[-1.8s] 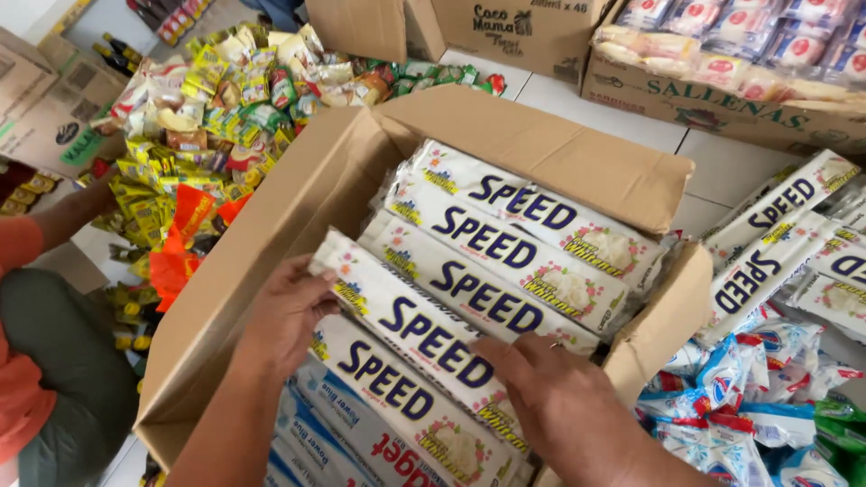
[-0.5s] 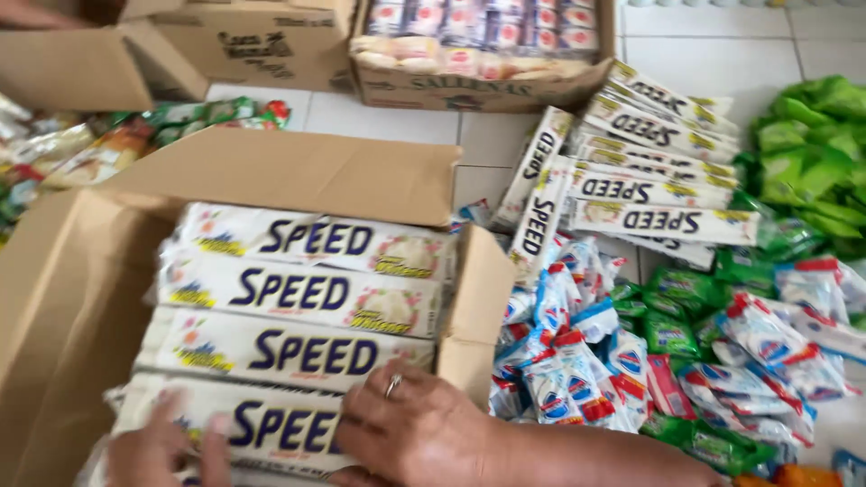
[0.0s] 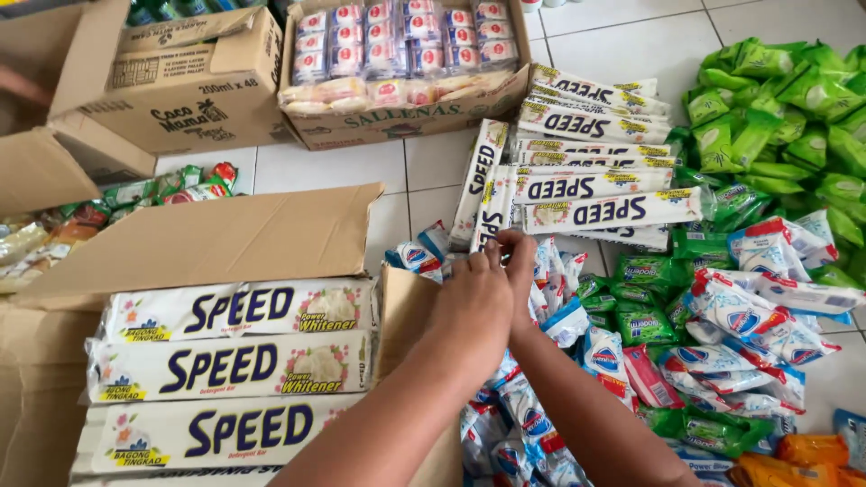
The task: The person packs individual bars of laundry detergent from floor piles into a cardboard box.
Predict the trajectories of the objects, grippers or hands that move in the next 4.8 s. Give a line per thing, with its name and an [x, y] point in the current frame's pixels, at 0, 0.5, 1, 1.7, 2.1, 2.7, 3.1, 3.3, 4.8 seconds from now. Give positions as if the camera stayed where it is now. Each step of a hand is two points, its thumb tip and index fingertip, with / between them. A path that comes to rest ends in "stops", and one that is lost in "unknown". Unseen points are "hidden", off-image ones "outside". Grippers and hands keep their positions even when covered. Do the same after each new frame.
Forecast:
white Speed detergent bar: [494, 214] [508, 235] [526, 295] [446, 309] outside outside outside outside outside
left hand: [489, 301]/[482, 266] [498, 281]/[496, 271] [527, 264]/[520, 264] [410, 348]/[406, 304] outside outside outside outside [428, 396]/[429, 368]
right hand: [486, 250]/[500, 243] [505, 255]/[506, 251] [535, 328]/[524, 313] [558, 424]/[546, 384] outside outside outside outside [438, 361]/[440, 354]

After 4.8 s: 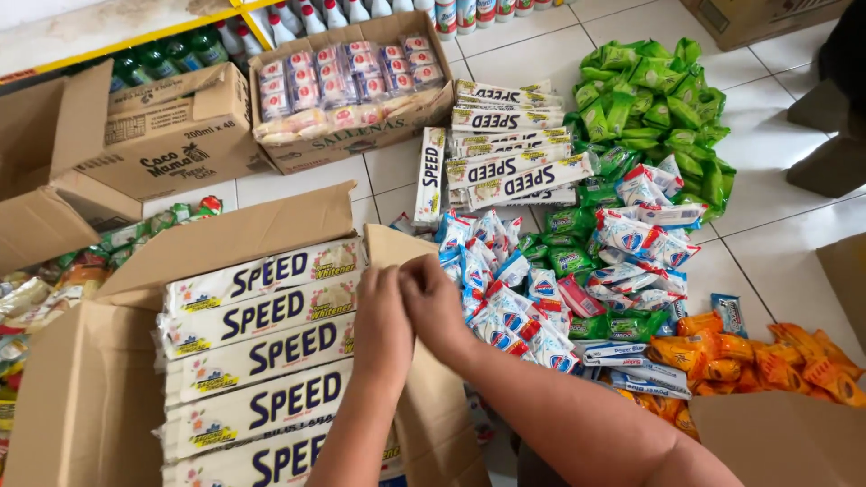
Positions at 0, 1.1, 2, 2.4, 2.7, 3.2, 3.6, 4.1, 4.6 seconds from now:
white Speed detergent bar: [530, 181] [541, 185] [445, 271] [258, 476] outside outside outside outside outside
left hand: [395, 292]/[393, 272] [480, 248]/[481, 238] [422, 279]/[414, 259] outside outside outside outside outside outside
right hand: [401, 278]/[403, 275] [520, 198]/[523, 197] [513, 358]/[495, 333] [412, 483]/[377, 408] outside/[296, 456] outside/[299, 471] outside/[305, 470] outside/[310, 464] outside/[320, 455]

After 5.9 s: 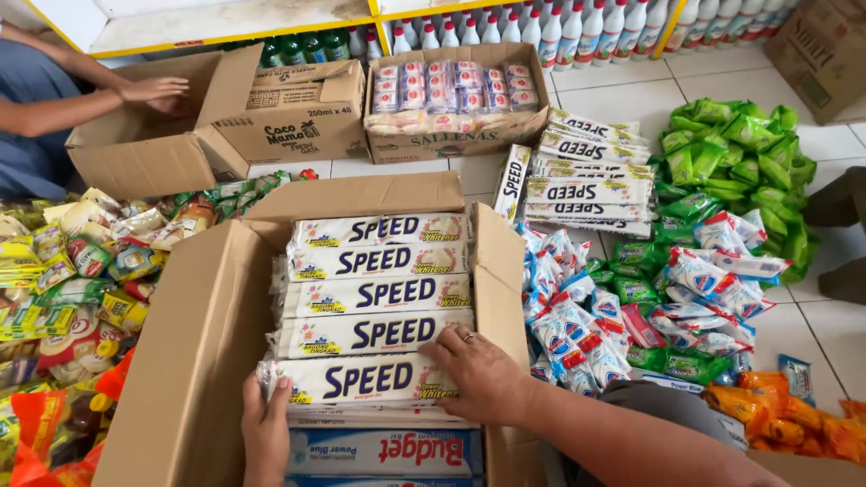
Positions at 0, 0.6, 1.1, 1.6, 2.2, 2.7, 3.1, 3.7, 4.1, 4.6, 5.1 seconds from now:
white Speed detergent bar: [365, 379] [382, 384] hidden hidden hidden hidden hidden [358, 397] stops
white Speed detergent bar: [589, 211] [589, 211] [589, 211] [589, 211] [597, 211] [588, 221] [580, 249] [504, 233] [397, 264] [354, 233] [357, 229]
left hand: [282, 382]/[275, 369] [310, 326]/[287, 343] [312, 362]/[292, 363] [501, 240]/[509, 216] [560, 248]/[558, 245] [574, 255]/[565, 248] [582, 244]/[571, 246] [449, 184]/[427, 160] [264, 262]/[256, 248] [262, 247]/[249, 238] [272, 247]/[260, 239]
right hand: [440, 405]/[427, 354] [447, 408]/[429, 358] [435, 386]/[430, 364] unknown

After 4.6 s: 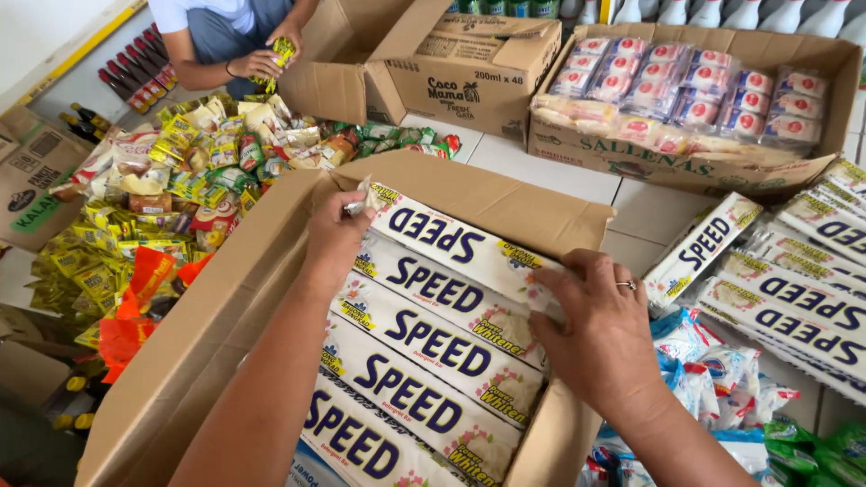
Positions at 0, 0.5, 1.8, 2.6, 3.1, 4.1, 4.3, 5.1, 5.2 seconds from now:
white Speed detergent bar: [460, 246] [464, 246] [443, 155] [487, 261] [486, 258] [492, 265] stops
white Speed detergent bar: [701, 249] [701, 249] [701, 249] [701, 249] [701, 249] [701, 249] [701, 249] [716, 252] [717, 258]
left hand: [373, 215]/[367, 200] [382, 218]/[375, 205] [472, 236]/[431, 152] [478, 241]/[494, 231] [395, 227]/[373, 205] [561, 315]/[562, 300] [680, 426]/[690, 419] [664, 425]/[664, 409] [669, 414]/[668, 399]
right hand: [540, 321]/[541, 276] [548, 309]/[546, 280] [540, 318]/[595, 251] [580, 312]/[594, 275] [572, 317]/[573, 289] [658, 292]/[654, 294] [640, 307]/[647, 287] [676, 321]/[661, 290] [675, 325]/[664, 301]

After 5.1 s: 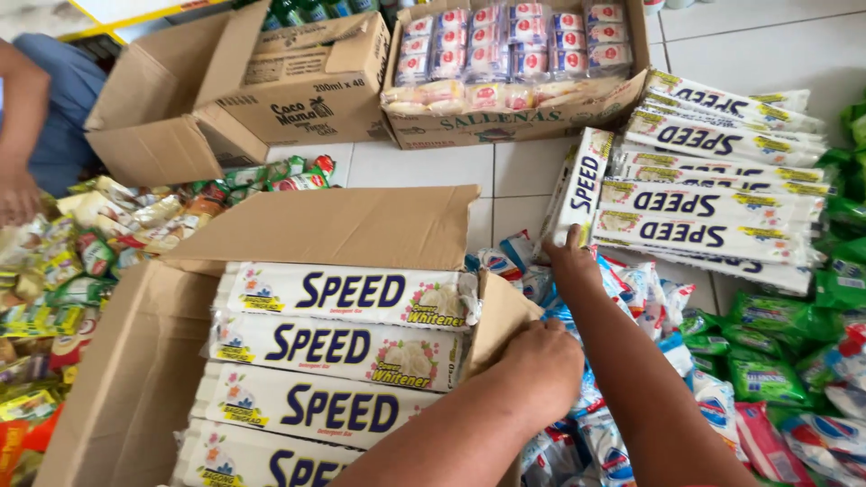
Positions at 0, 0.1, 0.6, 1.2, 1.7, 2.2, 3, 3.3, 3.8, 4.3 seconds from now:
white Speed detergent bar: [582, 187] [583, 192] [575, 300] [593, 432] [354, 380] [336, 337] [297, 334] [341, 343] stops
white Speed detergent bar: [701, 237] [701, 237] [701, 237] [701, 237] [701, 237] [701, 237] [701, 237] [701, 237] [737, 251] [699, 333]
left hand: [564, 375]/[562, 359] [565, 363]/[563, 348] [562, 326]/[565, 346] outside/[523, 468] [163, 372]/[167, 363] [208, 323]/[196, 324] [205, 323]/[189, 318] [440, 368]/[441, 339] [700, 353]/[691, 354] [647, 345]/[623, 342]
right hand: [564, 264]/[544, 239] [563, 268]/[548, 249] [568, 385]/[576, 365] [655, 354]/[640, 335] [502, 409]/[499, 365] [405, 394]/[412, 343] [503, 355]/[494, 317] [727, 266]/[748, 252] [773, 271]/[800, 274] [666, 391]/[652, 367]

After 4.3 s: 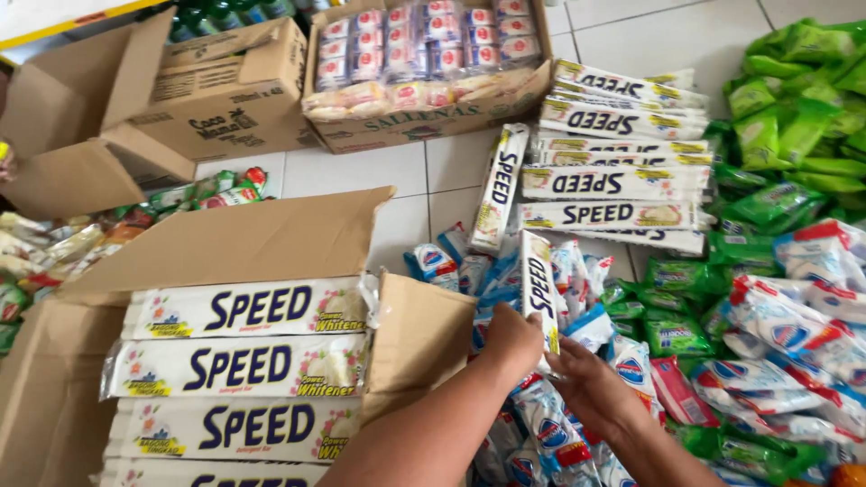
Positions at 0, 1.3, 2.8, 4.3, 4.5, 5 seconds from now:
white Speed detergent bar: [539, 298] [208, 454] [213, 453] [229, 442] stops
white Speed detergent bar: [609, 214] [609, 214] [609, 214] [551, 258] [550, 275] [551, 294]
left hand: [535, 315]/[518, 317] [30, 461]/[18, 456] [96, 436]/[87, 417] [550, 317]/[535, 320] [554, 310]/[534, 322] [486, 241]/[480, 218]
right hand: [552, 354]/[543, 334] outside/[270, 485] [350, 460]/[336, 434] [578, 294]/[583, 294] [581, 316]/[579, 317] [569, 440]/[573, 412]

